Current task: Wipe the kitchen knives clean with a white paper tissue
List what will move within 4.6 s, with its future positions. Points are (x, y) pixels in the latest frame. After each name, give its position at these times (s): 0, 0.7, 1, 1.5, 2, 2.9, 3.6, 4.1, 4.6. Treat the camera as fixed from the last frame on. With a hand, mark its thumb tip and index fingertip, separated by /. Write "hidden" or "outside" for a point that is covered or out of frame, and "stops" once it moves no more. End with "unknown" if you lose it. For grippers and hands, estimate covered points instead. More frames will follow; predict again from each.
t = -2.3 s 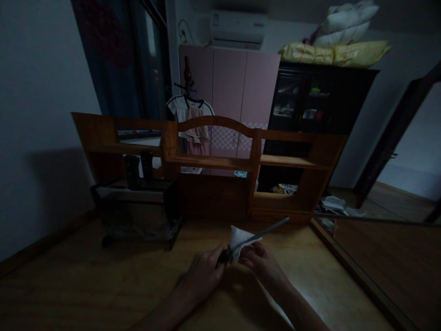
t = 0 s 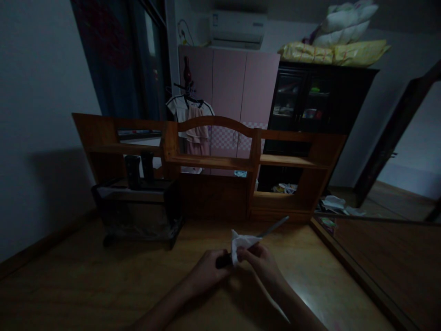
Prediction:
white paper tissue: (242, 244) (268, 224) (251, 233) (249, 235) (247, 236) stops
right hand: (241, 250)/(241, 254) (269, 228)/(267, 225) (253, 238)/(251, 240) (250, 240)/(247, 244) (249, 242)/(245, 243) stops

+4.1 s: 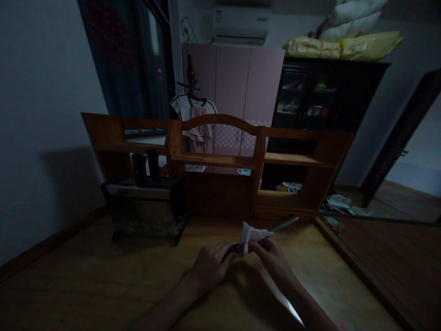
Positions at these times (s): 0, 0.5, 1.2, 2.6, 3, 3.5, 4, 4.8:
white paper tissue: (252, 235) (251, 235) (251, 236) (255, 235) (268, 225) (249, 237) stops
right hand: (252, 241)/(250, 245) (251, 242)/(249, 244) (252, 242)/(251, 245) (257, 240)/(253, 243) (268, 230)/(265, 229) (250, 245)/(248, 240) stops

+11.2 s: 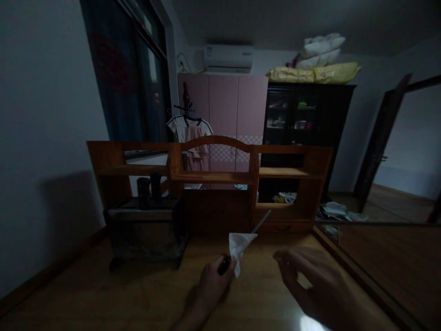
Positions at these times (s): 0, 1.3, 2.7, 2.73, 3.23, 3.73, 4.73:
long knife with black handle: (245, 242) (270, 262) (266, 255) (266, 254) (258, 247) (259, 250) (263, 257)
white paper tissue: (239, 246) (255, 262) (264, 248) (265, 247) (259, 242) (257, 248) (287, 233)
left hand: (234, 261)/(231, 272) (240, 283)/(244, 271) (239, 278)/(241, 265) (239, 278)/(241, 265) (234, 272)/(236, 260) (234, 275)/(238, 262) (243, 281)/(245, 268)
right hand: (274, 265)/(280, 276) (256, 277)/(257, 279) (263, 256)/(263, 261) (265, 254)/(264, 259) (265, 255)/(260, 247) (263, 256)/(258, 253) (286, 242)/(282, 237)

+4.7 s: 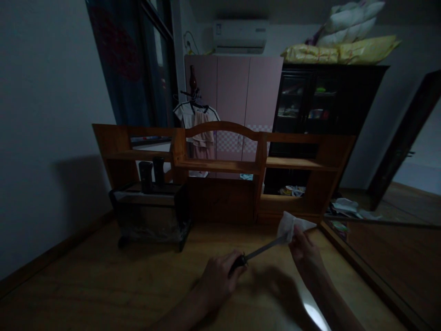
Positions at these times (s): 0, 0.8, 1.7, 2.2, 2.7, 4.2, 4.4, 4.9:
white paper tissue: (292, 226) (272, 236) (279, 234) (284, 232) (281, 228) (291, 226) (265, 240) (279, 232)
right hand: (290, 234)/(286, 229) (274, 239)/(271, 244) (279, 237)/(275, 242) (287, 233)/(288, 231) (284, 240)/(284, 236) (286, 237)/(286, 231) (267, 244)/(264, 248) (279, 235)/(276, 237)

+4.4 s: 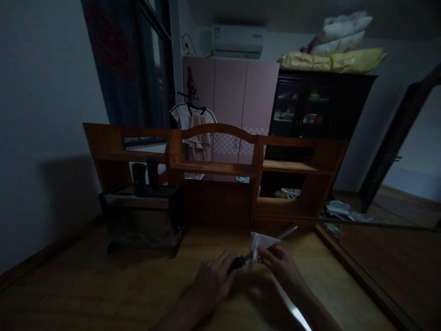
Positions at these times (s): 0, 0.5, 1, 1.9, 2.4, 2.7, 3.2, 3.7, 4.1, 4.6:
white paper tissue: (261, 244) (275, 235) (288, 229) (263, 242) (285, 230) (299, 228) (281, 231) (253, 248) (268, 238) hidden
right hand: (263, 248)/(261, 251) (275, 239)/(272, 240) (287, 240)/(281, 232) (266, 247)/(262, 250) (285, 242)/(282, 237) (301, 242)/(296, 232) (281, 244)/(277, 237) (253, 259)/(251, 257) (270, 243)/(266, 246) unknown

